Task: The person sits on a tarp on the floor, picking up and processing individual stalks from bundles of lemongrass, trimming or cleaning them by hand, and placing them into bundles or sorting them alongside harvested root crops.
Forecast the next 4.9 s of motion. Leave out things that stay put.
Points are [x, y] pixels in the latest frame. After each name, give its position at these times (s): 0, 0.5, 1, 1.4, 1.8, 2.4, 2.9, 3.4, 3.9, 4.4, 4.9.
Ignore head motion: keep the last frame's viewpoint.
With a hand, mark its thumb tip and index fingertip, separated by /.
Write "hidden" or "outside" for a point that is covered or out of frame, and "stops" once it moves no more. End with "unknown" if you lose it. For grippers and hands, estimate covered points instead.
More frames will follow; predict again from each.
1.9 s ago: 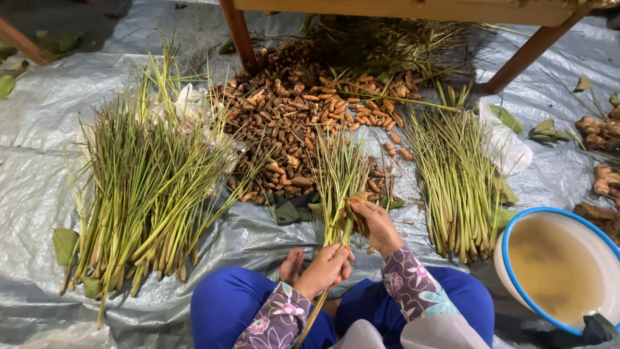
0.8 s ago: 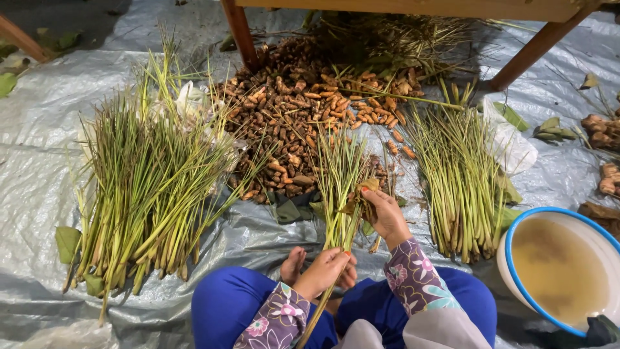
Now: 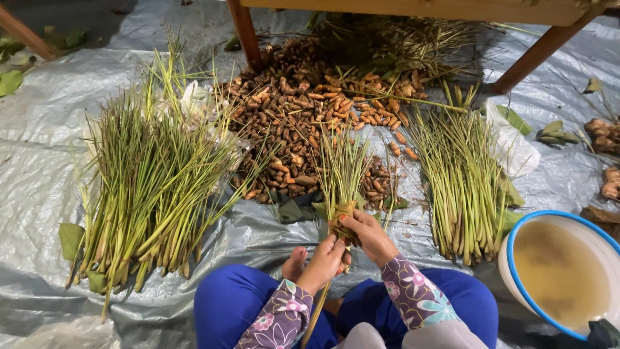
lemongrass stalk: [337, 252] [342, 251] [346, 252] [346, 252] [346, 252] [346, 250] [345, 250] [331, 245] [327, 245] [364, 216] [363, 182]
brown wiping cloth: [344, 221] [355, 209] [368, 198] [371, 195] [377, 190] [382, 187] [395, 183] [399, 184] [338, 223] [379, 200] [376, 201]
left hand: [344, 240]/[349, 246] [348, 245]/[351, 253] [352, 248]/[355, 258] [352, 249]/[355, 258] [352, 250]/[355, 259] [350, 250]/[354, 259] [349, 250]/[353, 259] [338, 237]/[342, 247] [333, 233]/[341, 241] [355, 255]/[344, 241] [332, 237]/[339, 245]
right hand: [340, 219]/[337, 213] [354, 204]/[347, 201] [367, 192]/[361, 188] [370, 189]/[366, 186] [376, 184]/[372, 182] [386, 180]/[379, 177] [400, 176]/[396, 172] [425, 181]/[409, 170] [334, 223]/[331, 223] [378, 187]/[372, 184] [396, 185]/[377, 179]

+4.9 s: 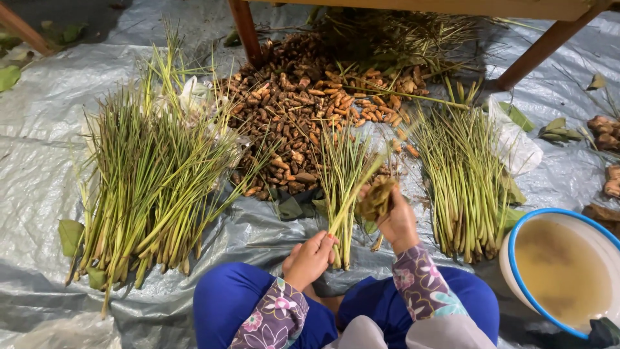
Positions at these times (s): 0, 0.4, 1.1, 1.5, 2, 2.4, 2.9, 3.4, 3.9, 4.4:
lemongrass stalk: [363, 181] [357, 180] [366, 182] [351, 172] [379, 167] [322, 168] [351, 168] [342, 153] [345, 162] [340, 158]
brown wiping cloth: [376, 201] [338, 222] [365, 204] [340, 216] [365, 205] [334, 219] [348, 213] [339, 218] stops
left hand: [331, 237]/[338, 245] [321, 245]/[334, 249] [335, 242]/[341, 240] [334, 239]/[339, 232] [348, 244]/[350, 239] [339, 236]/[336, 242] [348, 250]/[349, 251] [339, 240]/[341, 242] [337, 240]/[336, 247] [336, 237]/[336, 237]
right hand: [397, 185]/[377, 179] [330, 225]/[327, 227] [378, 194]/[359, 191] [333, 221]/[332, 221] [361, 197]/[356, 198] [331, 220]/[325, 226] [345, 210]/[341, 210] [348, 210]/[323, 209] [330, 222]/[333, 209] [333, 219]/[333, 232]

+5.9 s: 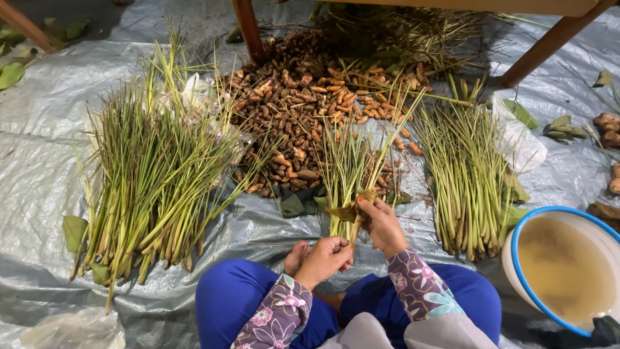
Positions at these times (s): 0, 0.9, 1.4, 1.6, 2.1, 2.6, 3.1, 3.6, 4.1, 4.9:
lemongrass stalk: [375, 174] [361, 184] [367, 192] [362, 199] [355, 213] [355, 222] [346, 235] [350, 237] [343, 244] [345, 242]
brown wiping cloth: [355, 207] [347, 217] [356, 209] [353, 211] [349, 216] [351, 214] [343, 218] [351, 213] [340, 216] [352, 209]
left hand: [352, 253]/[354, 251] [352, 245]/[352, 246] [359, 261]/[355, 259] [360, 259]/[357, 260] [353, 250]/[355, 243] [356, 257]/[355, 252] [350, 241]/[352, 241] [352, 249]/[351, 249] [344, 229]/[351, 240] [346, 238]/[349, 246]
right hand: [359, 199]/[359, 197] [347, 209]/[347, 208] [360, 200]/[360, 198] [358, 203]/[357, 200] [351, 209]/[350, 206] [356, 203]/[354, 201] [345, 210]/[342, 209] [356, 202]/[355, 200] [355, 203]/[343, 203] [355, 204]/[355, 198]

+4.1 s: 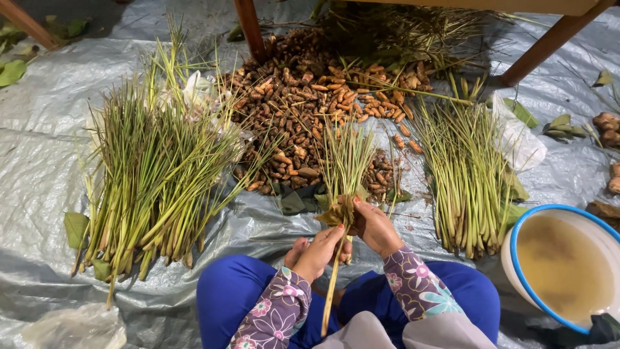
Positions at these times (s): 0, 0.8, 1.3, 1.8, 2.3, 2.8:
lemongrass stalk: [343, 240] [344, 238] [347, 240] [348, 238] [333, 234] [335, 193]
brown wiping cloth: [340, 212] [351, 205] [376, 186] [388, 175] [442, 160] [429, 204]
left hand: [344, 225]/[350, 237] [345, 234]/[349, 243] [348, 239]/[351, 247] [346, 239]/[349, 246] [338, 237]/[342, 244] [341, 195]/[339, 190]
right hand: [355, 200]/[342, 200] [355, 201]/[355, 195] [381, 182]/[382, 175] [395, 168]/[397, 163] [437, 155]/[444, 150] [438, 202]/[437, 191]

